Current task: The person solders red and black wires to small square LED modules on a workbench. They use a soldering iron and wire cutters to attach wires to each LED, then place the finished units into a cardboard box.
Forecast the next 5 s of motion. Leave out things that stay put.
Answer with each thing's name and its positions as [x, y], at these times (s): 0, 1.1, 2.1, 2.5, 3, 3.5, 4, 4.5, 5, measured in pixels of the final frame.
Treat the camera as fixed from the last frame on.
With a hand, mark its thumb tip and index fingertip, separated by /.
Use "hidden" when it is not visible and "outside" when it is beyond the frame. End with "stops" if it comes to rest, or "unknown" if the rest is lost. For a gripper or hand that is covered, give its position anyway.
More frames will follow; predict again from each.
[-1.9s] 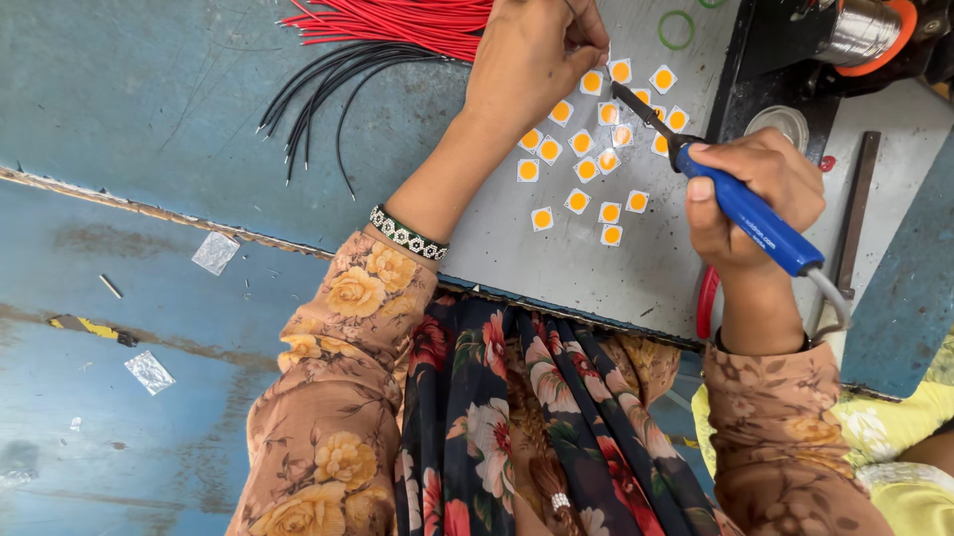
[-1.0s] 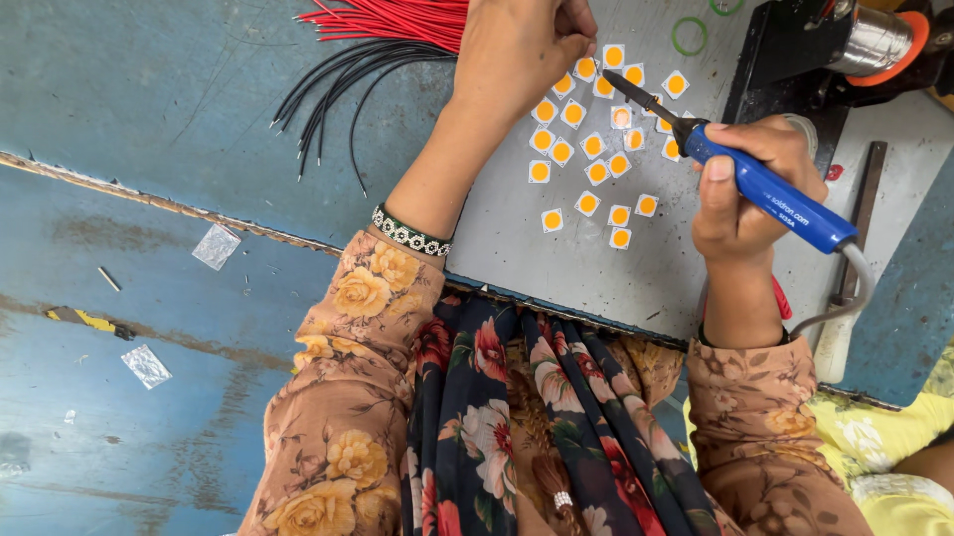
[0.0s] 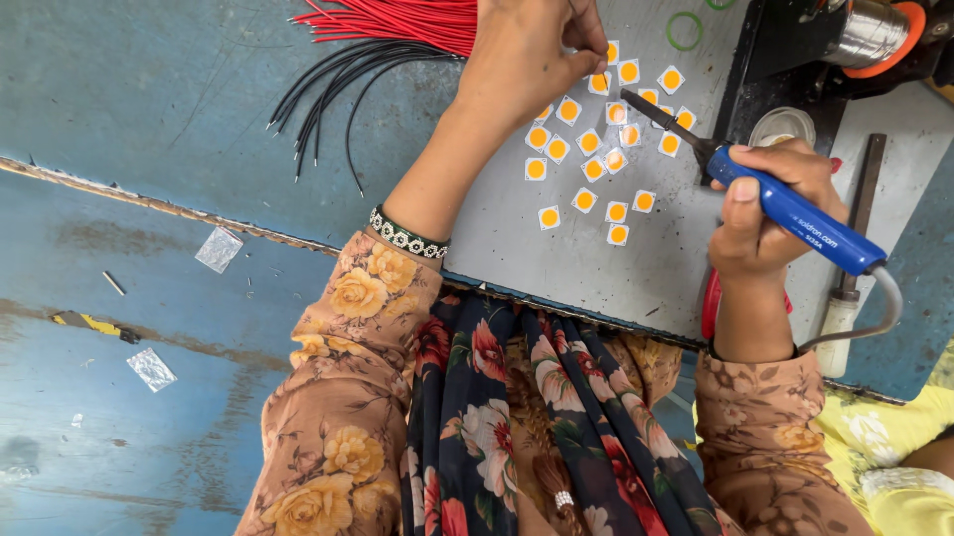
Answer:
blue soldering iron: [753, 183] [724, 188] [732, 182] [721, 186] [714, 183] [739, 156] [786, 156] [772, 151] [807, 141]
left hand: [598, 60]/[588, 44] [596, 64]/[587, 53] [597, 42]/[591, 30] stops
right hand: [744, 176]/[747, 154] [698, 176]/[713, 159] [706, 169]/[718, 155] [688, 174]/[706, 159] [674, 167]/[696, 157] [716, 150]/[728, 138] [764, 141]/[768, 134] [749, 134]/[754, 130] [822, 132]/[816, 120]

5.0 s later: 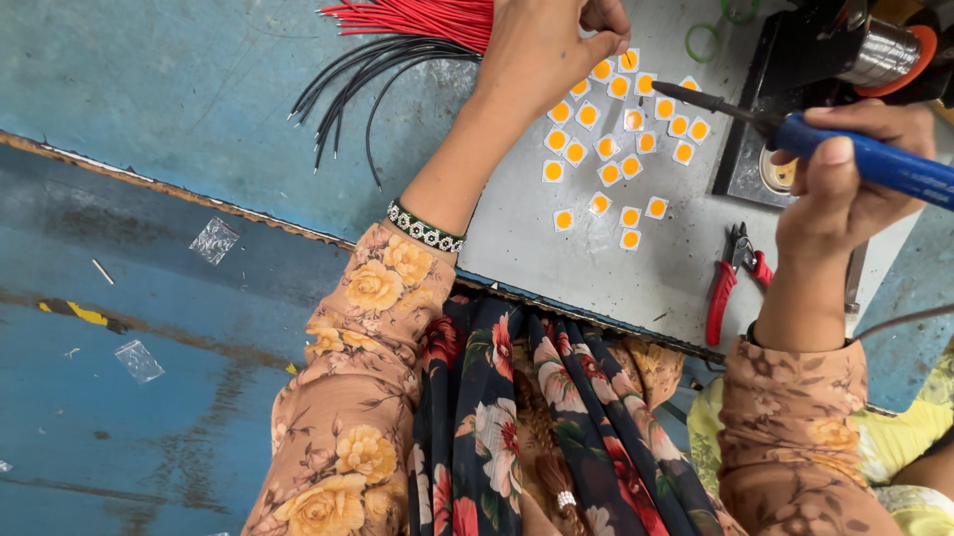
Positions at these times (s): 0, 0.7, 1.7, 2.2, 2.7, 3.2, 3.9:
blue soldering iron: [820, 146] [841, 166] [764, 209] [798, 203] [765, 209] [816, 197] [774, 184]
thin silver solder wire: [626, 55] [625, 54] [620, 53] [622, 53] [622, 54] [623, 55] [625, 83]
left hand: [615, 38]/[612, 27] [614, 36]/[609, 27] [609, 35]/[604, 28] [611, 36]/[606, 28] [610, 38]/[608, 31] [610, 36]/[606, 28] [618, 68]/[612, 61]
right hand: [836, 137]/[828, 126] [864, 156]/[856, 144] [731, 194]/[750, 181] [778, 193]/[789, 175] [733, 195]/[748, 185] [799, 188]/[808, 166] [752, 178]/[763, 153]

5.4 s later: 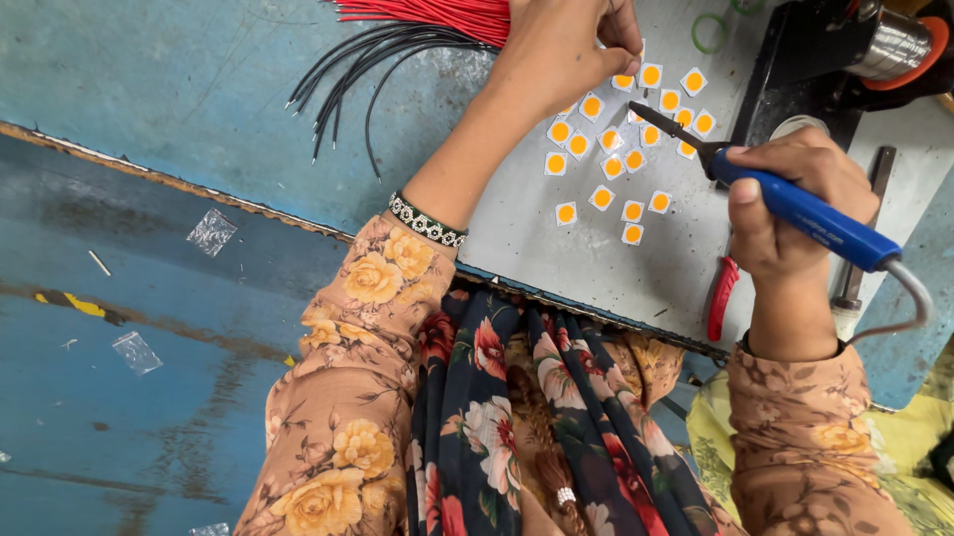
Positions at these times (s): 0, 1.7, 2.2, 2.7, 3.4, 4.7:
blue soldering iron: [763, 185] [823, 314] [841, 310] [858, 306] [840, 298] [841, 291]
thin silver solder wire: [634, 74] [652, 51] hidden hidden [708, 141] [702, 122]
left hand: [633, 65]/[622, 47] [633, 8]/[640, 22] unknown
right hand: [737, 172]/[750, 157] [822, 315]/[827, 289] [845, 315]/[884, 306] [865, 306]/[883, 287] [843, 298]/[849, 283] [845, 292]/[853, 274]

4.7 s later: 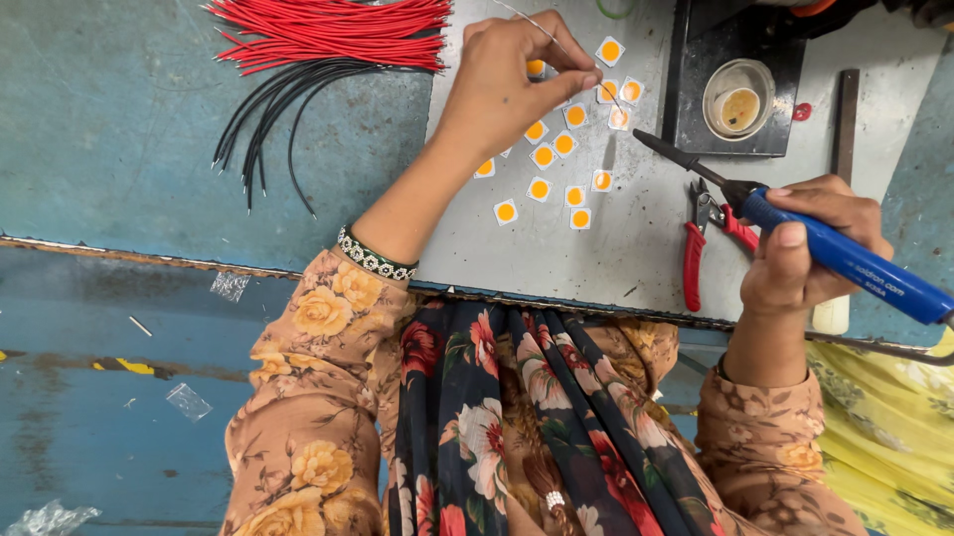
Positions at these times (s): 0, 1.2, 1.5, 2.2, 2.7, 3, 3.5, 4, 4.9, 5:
blue soldering iron: [790, 226] [741, 222] [730, 220] [761, 204] [757, 180] [753, 180] [736, 181] [734, 174] [773, 164] [781, 172]
thin silver solder wire: [602, 85] [589, 69] [589, 68] [588, 66] [597, 87] [595, 86] [596, 86] [583, 60] stops
left hand: [592, 74]/[579, 68] [576, 57]/[569, 52] [575, 57]/[566, 51] [574, 55]/[561, 51] [590, 81]/[575, 85] [586, 81]/[574, 84] [589, 79]/[578, 81] [574, 53]/[562, 53] [572, 47]/[561, 46] [576, 54]/[562, 54]
right hand: [791, 227]/[803, 204] [715, 209]/[732, 192] [692, 200]/[714, 191] [735, 191]/[748, 180] [729, 168]/[742, 159] [726, 164]/[739, 157] [708, 172]/[725, 163] [701, 166]/[712, 157] [742, 163]/[761, 148] [753, 168]/[764, 154]

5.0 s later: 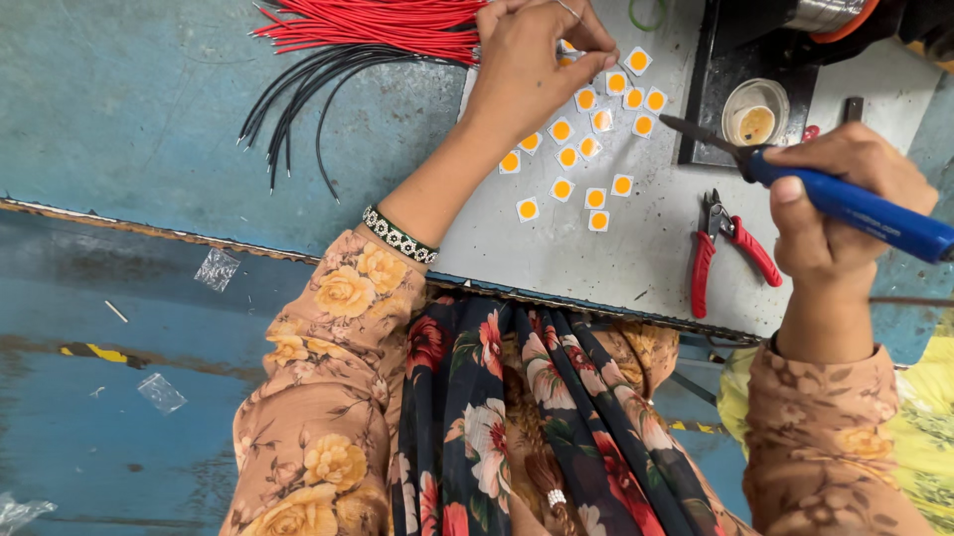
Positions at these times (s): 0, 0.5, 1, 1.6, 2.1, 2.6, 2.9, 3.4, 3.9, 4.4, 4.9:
blue soldering iron: [803, 183] [791, 183] [788, 182] [753, 195] [785, 181] [780, 182] [771, 185] [816, 207] [802, 224] stops
thin silver solder wire: [619, 63] [630, 90] [632, 90] [630, 90] [628, 88] [627, 90] [626, 90] [644, 100] [646, 116] stops
left hand: [611, 54]/[597, 53] [625, 85]/[613, 85] [624, 83]/[612, 85] [624, 83]/[612, 82] [624, 80]/[612, 79] [623, 81]/[611, 81] [624, 81]/[612, 81] [634, 94]/[623, 93] [640, 114]/[629, 111] stops
right hand: [778, 177]/[787, 165] [768, 173]/[773, 166] [764, 171]/[767, 164] [720, 179]/[737, 168] [760, 176]/[766, 167] [753, 177]/[761, 163] [748, 184]/[756, 170] [800, 200]/[802, 184] [789, 211]/[791, 197] [783, 209]/[785, 198] [779, 210]/[786, 193]

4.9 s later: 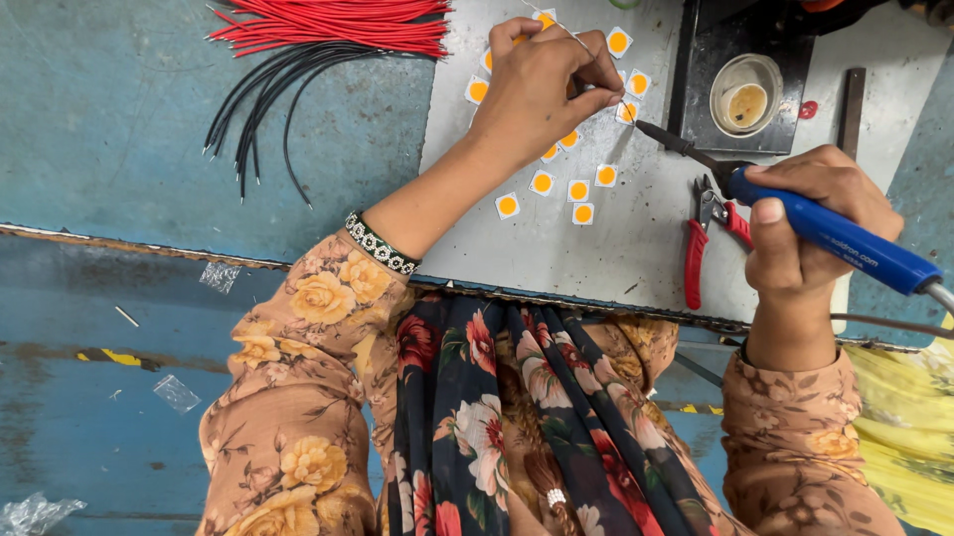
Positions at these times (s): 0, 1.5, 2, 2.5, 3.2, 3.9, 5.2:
blue soldering iron: [781, 204] [873, 199] [900, 200] [877, 182] [879, 210] [838, 199] [783, 150]
thin silver solder wire: [622, 100] hidden hidden hidden hidden outside [581, 53]
left hand: [616, 96]/[607, 94] outside unknown
right hand: [760, 192]/[769, 173] [905, 210]/[890, 186] [936, 214]/[931, 185] [921, 197]/[905, 167] [916, 218]/[919, 185] [879, 217]/[875, 187] [765, 136]/[761, 110]

